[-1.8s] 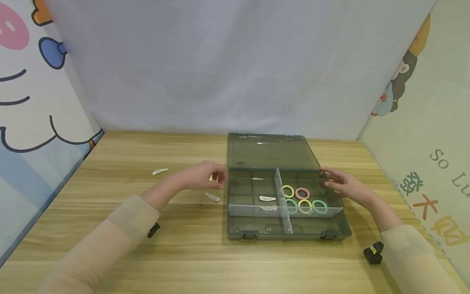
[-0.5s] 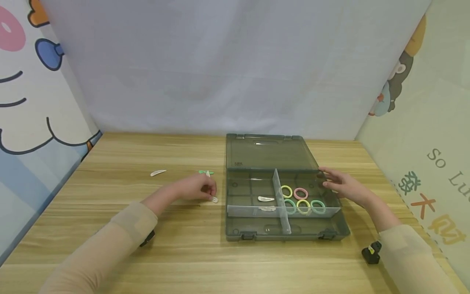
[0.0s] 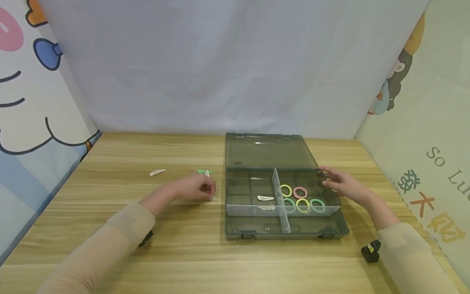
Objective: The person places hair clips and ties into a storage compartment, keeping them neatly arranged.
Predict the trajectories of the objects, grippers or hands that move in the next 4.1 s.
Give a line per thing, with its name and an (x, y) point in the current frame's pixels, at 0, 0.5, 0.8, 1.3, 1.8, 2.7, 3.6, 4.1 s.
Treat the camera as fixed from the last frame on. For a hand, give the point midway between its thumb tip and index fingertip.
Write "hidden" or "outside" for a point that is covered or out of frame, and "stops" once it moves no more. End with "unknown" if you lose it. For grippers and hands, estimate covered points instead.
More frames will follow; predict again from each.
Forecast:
white hair clip: (211, 198) (212, 191) (215, 184) (228, 176) (245, 174) (264, 189) stops
left hand: (211, 194) (211, 188) (213, 183) (225, 176) (242, 173) (262, 185) (262, 188) (260, 182)

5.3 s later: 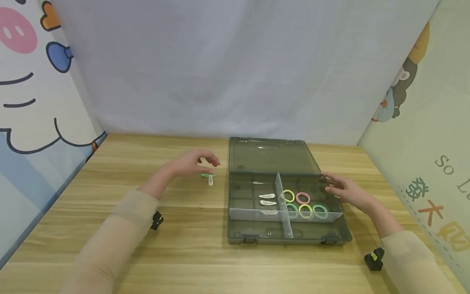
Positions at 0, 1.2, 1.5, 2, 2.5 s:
left hand: (215, 168) (167, 172) (166, 173) (167, 172) (171, 171)

